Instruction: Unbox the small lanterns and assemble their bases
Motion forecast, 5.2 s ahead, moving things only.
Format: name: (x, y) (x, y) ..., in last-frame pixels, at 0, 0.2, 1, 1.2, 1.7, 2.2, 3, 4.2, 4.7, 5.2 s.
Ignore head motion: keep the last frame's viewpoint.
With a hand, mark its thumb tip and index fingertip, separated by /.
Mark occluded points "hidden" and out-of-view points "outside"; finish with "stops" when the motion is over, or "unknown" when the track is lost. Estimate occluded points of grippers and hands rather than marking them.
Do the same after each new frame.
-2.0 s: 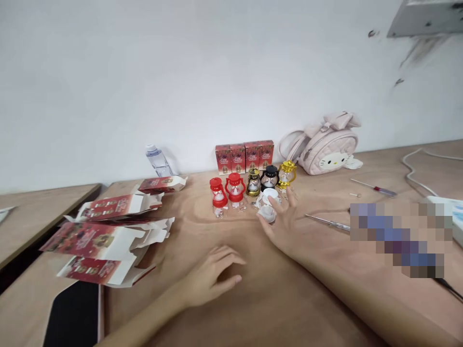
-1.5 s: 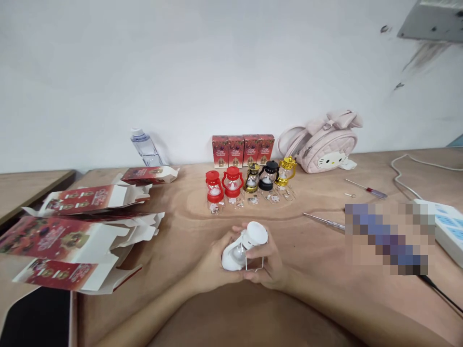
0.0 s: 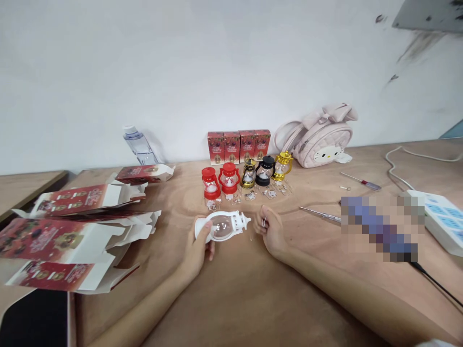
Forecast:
white mini lantern: (221, 227) (217, 222) (220, 233) (221, 245) (215, 234) stops
thin wire lantern handle: (264, 222) hidden hidden hidden (297, 185) stops
left hand: (213, 220)/(211, 225) (207, 218)/(208, 223) (220, 235)/(206, 225) (227, 248)/(217, 235) (225, 237)/(228, 228) (227, 237)/(230, 229) (218, 233)/(224, 224) (221, 235)/(228, 227) stops

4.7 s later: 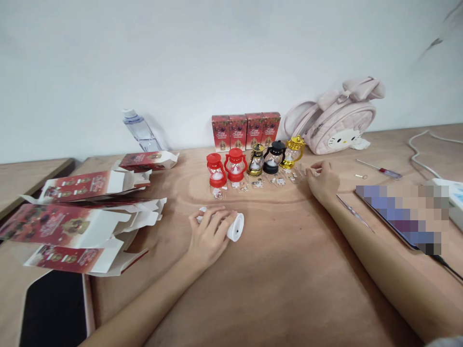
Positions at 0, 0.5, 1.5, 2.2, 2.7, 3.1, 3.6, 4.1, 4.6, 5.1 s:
left hand: (229, 223)/(235, 215) (230, 223)/(233, 214) (228, 222)/(227, 217) (227, 223)/(228, 222) (228, 225)/(231, 227) (227, 222)/(229, 222) stops
right hand: (308, 170)/(310, 169) (238, 226)/(235, 212) (239, 229)/(234, 224) (238, 226)/(240, 232) (235, 237)/(245, 238) (236, 232)/(239, 232) (301, 164)/(303, 166) (281, 178)/(282, 176) (231, 234)/(232, 233) (231, 233)/(232, 233)

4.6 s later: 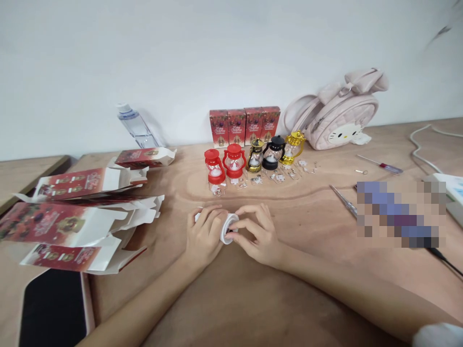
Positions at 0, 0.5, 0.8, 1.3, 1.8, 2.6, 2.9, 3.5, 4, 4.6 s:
right hand: (230, 232)/(230, 230) (229, 230)/(230, 230) (229, 231)/(231, 232) (230, 234)/(233, 234) (232, 233)/(232, 232) (232, 232)/(234, 235) (233, 234)/(235, 241) (240, 225)/(246, 232) (229, 236)/(224, 243) (226, 234)/(229, 241)

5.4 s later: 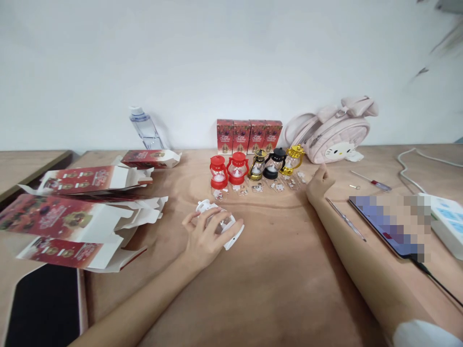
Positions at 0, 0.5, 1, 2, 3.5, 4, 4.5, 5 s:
white mini lantern: (220, 222) (219, 222) (219, 221) (221, 222) (231, 230) (261, 246) (318, 150) (308, 159)
left hand: (228, 222)/(240, 222) (229, 222)/(240, 221) (230, 221)/(239, 221) (231, 223)/(241, 223) (245, 248)/(257, 253) (258, 279)/(278, 295) (243, 249)/(253, 242) (243, 250)/(253, 243)
right hand: (325, 166)/(314, 176) (305, 168)/(305, 173) (302, 170)/(307, 170) (299, 171)/(302, 171) (262, 202)/(257, 197) (264, 216)/(250, 211) (317, 139)/(321, 134) (309, 132)/(315, 118)

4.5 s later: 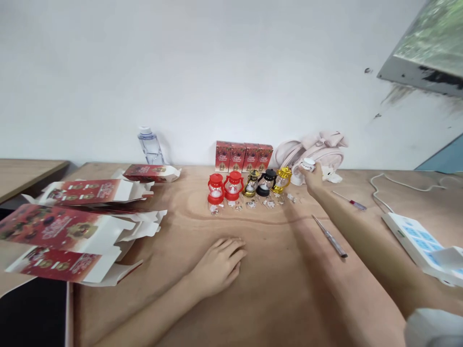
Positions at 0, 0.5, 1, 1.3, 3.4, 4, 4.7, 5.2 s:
white mini lantern: (303, 173) (294, 181) stops
red printed lantern box: (223, 156) (223, 156) (222, 158) (217, 152) (217, 232) (206, 227) (208, 227) (217, 232)
right hand: (302, 163)/(305, 159) (295, 157)/(299, 147) (219, 162)/(224, 147) (212, 157)/(220, 140) (240, 242)/(244, 220) (254, 235)/(245, 229) (235, 240)/(234, 221) (239, 237)/(236, 241)

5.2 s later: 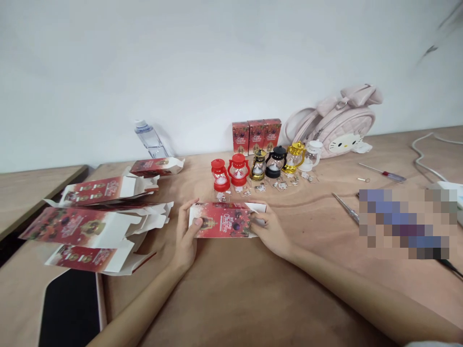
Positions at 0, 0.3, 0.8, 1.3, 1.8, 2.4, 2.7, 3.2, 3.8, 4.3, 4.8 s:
red printed lantern box: (222, 220) (213, 216) (189, 197) (204, 197) (234, 208) (238, 212) (240, 211) (241, 210) (240, 209) (245, 208) (240, 211)
gold mini lantern: hidden (241, 213) (298, 197) (299, 209) (303, 202) stops
left hand: (200, 216)/(196, 202) (190, 211)/(190, 203) (166, 209)/(180, 202) (178, 207)/(188, 205) (210, 219)/(204, 212) (217, 226)/(209, 232) (216, 224)/(211, 227) (220, 226)/(220, 224) (214, 223)/(200, 206) (213, 230)/(198, 209) (226, 241)/(225, 225)
right hand: (247, 222)/(244, 227) (252, 211)/(253, 217) (322, 175)/(322, 175) (302, 190)/(305, 179) (234, 228)/(234, 206) (236, 228)/(238, 208) (238, 226)/(239, 202) (238, 226)/(244, 200) (237, 226)/(241, 204) (246, 218)/(248, 201) (246, 220)/(248, 210)

